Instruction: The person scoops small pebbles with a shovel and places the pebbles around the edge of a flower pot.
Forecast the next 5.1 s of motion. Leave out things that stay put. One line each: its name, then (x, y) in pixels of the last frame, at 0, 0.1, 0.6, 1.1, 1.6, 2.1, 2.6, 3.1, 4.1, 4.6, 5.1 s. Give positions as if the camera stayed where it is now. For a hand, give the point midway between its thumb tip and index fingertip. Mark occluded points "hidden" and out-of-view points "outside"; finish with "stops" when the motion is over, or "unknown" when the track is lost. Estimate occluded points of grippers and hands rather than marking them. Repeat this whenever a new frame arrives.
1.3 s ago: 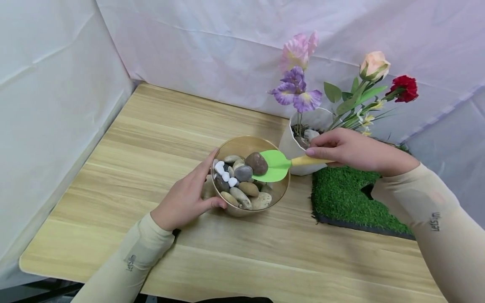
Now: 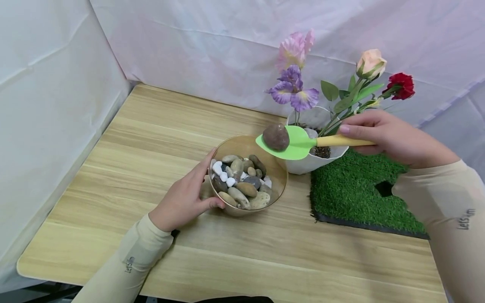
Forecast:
green shovel with yellow handle: (315, 142) (319, 142) (348, 138) (367, 133) (373, 133) (381, 118) (354, 119) (285, 145) (264, 149) (266, 153) (266, 155)
dark reddish-brown pebble: (276, 137) (280, 138) (310, 127) (335, 119) (340, 122) (319, 153) stops
right hand: (343, 136) (348, 136) (379, 137) (400, 136) (400, 134) (408, 119) (384, 118) (306, 149) (278, 148) (286, 150) (286, 153)

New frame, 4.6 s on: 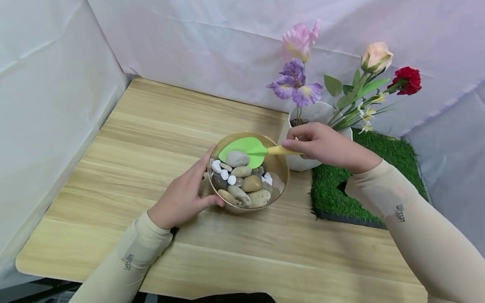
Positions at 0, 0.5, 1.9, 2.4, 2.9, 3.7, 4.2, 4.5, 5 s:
green shovel with yellow handle: (267, 151) (267, 152) (287, 156) (311, 140) (337, 129) (368, 129) (368, 129) (365, 129) (370, 121)
light grey oval pebble: (237, 158) (238, 158) (253, 161) (270, 142) (296, 128) (334, 119) (335, 123) (327, 134) (325, 141)
right hand: (287, 148) (288, 150) (313, 152) (340, 138) (371, 131) (395, 133) (396, 133) (393, 131) (397, 127)

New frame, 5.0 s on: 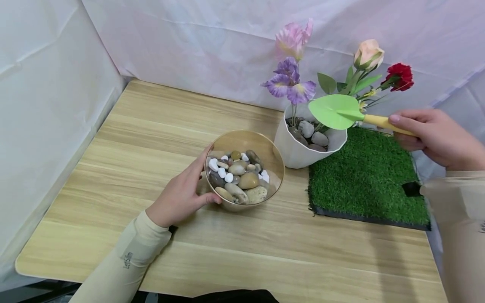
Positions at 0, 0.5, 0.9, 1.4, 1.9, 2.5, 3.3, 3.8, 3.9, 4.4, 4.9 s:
green shovel with yellow handle: (363, 118) (311, 147) (292, 157) (277, 171) (287, 157) (270, 154) (260, 163) (265, 151) (264, 150) (261, 160) (263, 162)
right hand: (389, 123) (336, 144) (300, 161) (287, 152) (312, 144) (281, 148) (266, 148) (276, 153) (277, 152) (280, 158) (281, 164)

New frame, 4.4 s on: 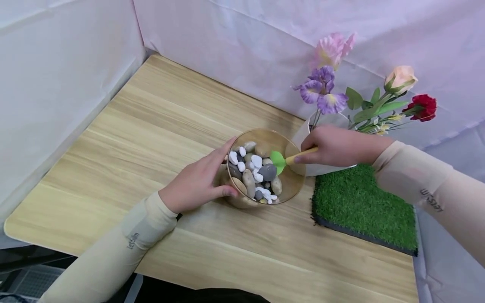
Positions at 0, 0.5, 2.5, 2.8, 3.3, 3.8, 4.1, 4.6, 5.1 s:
green shovel with yellow handle: (286, 162) (288, 164) (310, 144) (321, 133) (299, 159) (284, 168) (284, 169) (296, 174) hidden
right hand: (306, 163) (306, 169) (350, 144) (348, 137) (313, 160) (302, 159) (301, 160) (318, 164) unknown

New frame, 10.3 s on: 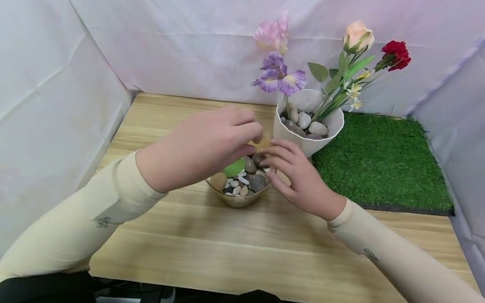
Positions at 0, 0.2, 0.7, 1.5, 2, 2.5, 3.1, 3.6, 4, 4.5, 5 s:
green shovel with yellow handle: (238, 162) (238, 163) (231, 155) (226, 132) hidden hidden (218, 132) (215, 136) (213, 132) (211, 109) (240, 80)
smooth beige pebble: hidden hidden hidden hidden hidden hidden (233, 153) (243, 168) (246, 165) (253, 133) (291, 89)
small white pebble: hidden hidden hidden hidden hidden hidden (223, 154) (229, 167) (230, 163) (235, 136) (276, 97)
left hand: (251, 147) (248, 147) (232, 148) (228, 122) (241, 130) (240, 135) (218, 107) (201, 101) (195, 98) (184, 76) (211, 51)
right hand: (264, 167) (267, 177) (260, 186) stops

